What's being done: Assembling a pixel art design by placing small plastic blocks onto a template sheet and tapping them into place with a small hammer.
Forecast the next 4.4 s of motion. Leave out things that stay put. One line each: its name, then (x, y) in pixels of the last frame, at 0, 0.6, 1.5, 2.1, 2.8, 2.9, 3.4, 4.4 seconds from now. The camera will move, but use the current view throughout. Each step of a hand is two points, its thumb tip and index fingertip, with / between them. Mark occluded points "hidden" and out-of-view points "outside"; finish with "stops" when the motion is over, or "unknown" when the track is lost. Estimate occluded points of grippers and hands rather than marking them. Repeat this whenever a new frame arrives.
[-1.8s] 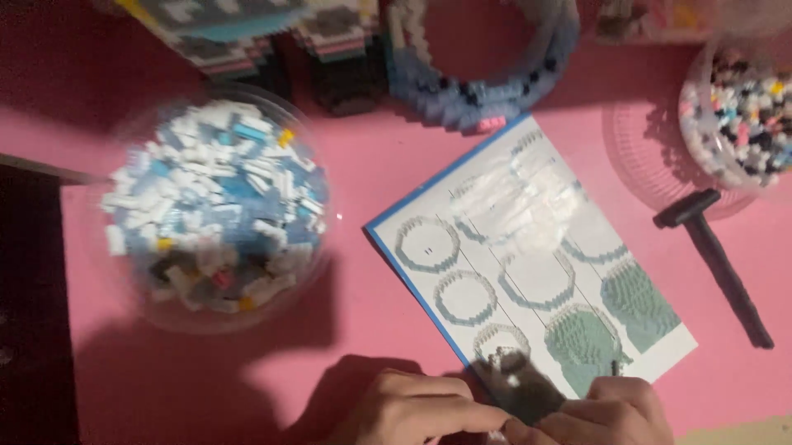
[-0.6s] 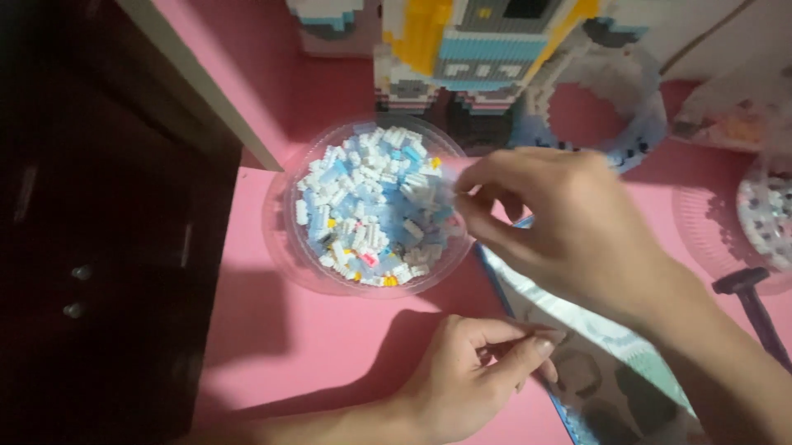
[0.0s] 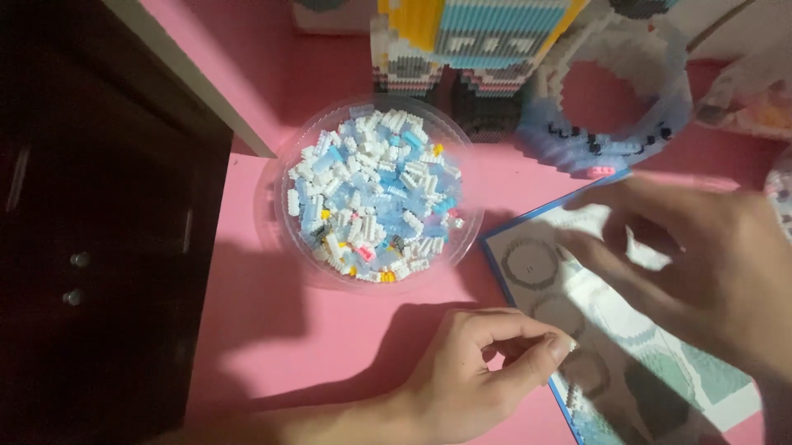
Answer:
curved blue and white block assembly: (619, 425) (619, 425) (619, 425) (619, 425) (619, 425) (619, 425) (619, 425) (600, 425)
small white block cluster: (570, 345) (572, 352) (574, 357) (572, 344) (580, 358) (579, 355) (573, 358) (568, 366)
left hand: (562, 345)/(567, 356) (568, 354)/(567, 362) (578, 363)/(576, 353) (573, 347)/(574, 321) (565, 361)/(567, 349) (569, 360)/(569, 345) (568, 355)/(561, 346) (561, 362)/(554, 351)
right hand: (553, 245)/(559, 220) (397, 207)/(403, 206) (590, 257)/(588, 240) (658, 367)/(657, 346) (639, 381)/(645, 367) (639, 376)/(642, 359) (631, 373)/(631, 358) (625, 377)/(633, 373)

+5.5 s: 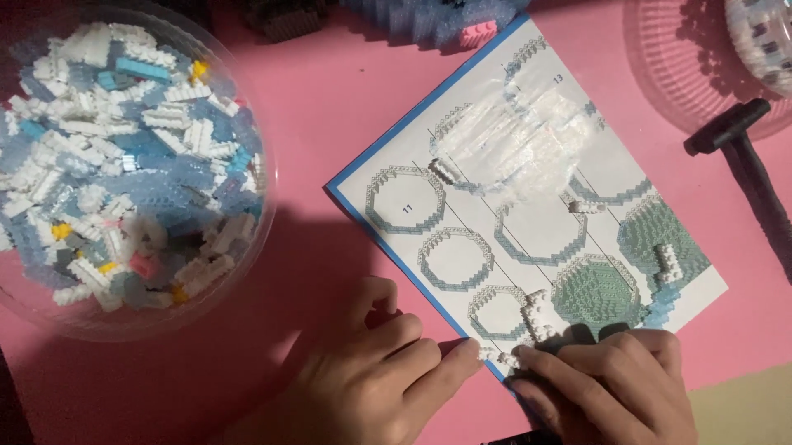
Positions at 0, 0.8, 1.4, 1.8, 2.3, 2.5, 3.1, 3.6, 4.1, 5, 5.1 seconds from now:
small white block cluster: (486, 354) (483, 347) (480, 344) (479, 343) (479, 343) (480, 342) (479, 340) (479, 338) (477, 347) stops
tiny white block: (509, 360) (492, 345) (489, 340) (488, 340) (489, 339) (489, 338) hidden hidden (485, 342) hidden hidden
left hand: (469, 415)/(468, 343) (457, 345)/(471, 335) (476, 335)/(470, 331) (461, 329)/(464, 336) (460, 336)/(477, 327) (461, 327)/(475, 327) (479, 337)/(476, 336) (464, 336)/(481, 337) (452, 320)/(469, 325) (490, 351)/(475, 321) (489, 340)/(476, 320)
right hand: (513, 370)/(520, 351) (512, 355)/(500, 335) (510, 347)/(501, 333) (500, 335)/(502, 333) (509, 342)/(499, 331) (509, 344)/(501, 330) (498, 331)/(505, 331) (498, 315)/(503, 326) (482, 342)/(498, 338) (485, 376)/(497, 331) (484, 376)/(497, 325)

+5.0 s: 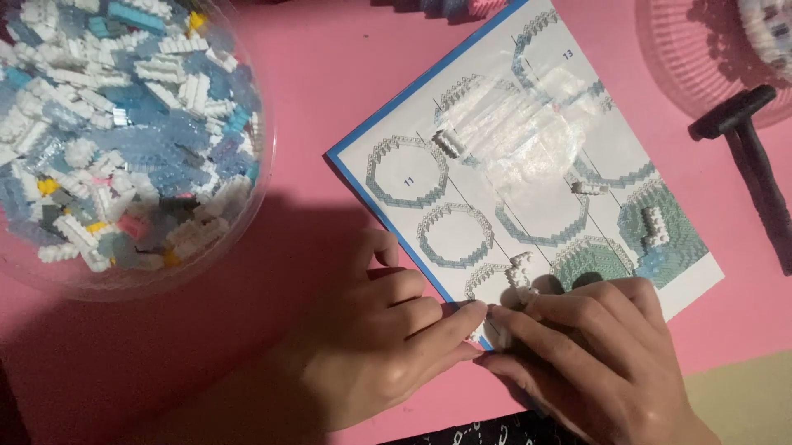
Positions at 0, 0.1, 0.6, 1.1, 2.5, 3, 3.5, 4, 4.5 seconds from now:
small white block cluster: (478, 334) (477, 332) (480, 323) (481, 322) (487, 320) (484, 323) (481, 323) (475, 327) (472, 326)
long white block: hidden hidden hidden (507, 339) (502, 331) (498, 333) (495, 333) (485, 333) (484, 330)
left hand: (491, 334)/(477, 303) (490, 323)/(479, 302) (494, 323)/(477, 299) (491, 320)/(474, 297) (489, 315)/(479, 292) (484, 324)/(473, 303) (480, 318)/(477, 297) (467, 318)/(474, 298) (467, 312)/(473, 302)
right hand: (485, 358)/(499, 314) (484, 359)/(499, 308) (498, 344)/(501, 325) (525, 345)/(531, 313) (496, 354)/(505, 310) (490, 367)/(501, 314) (489, 354)/(499, 317) (489, 352)/(488, 316) (490, 351)/(485, 318)

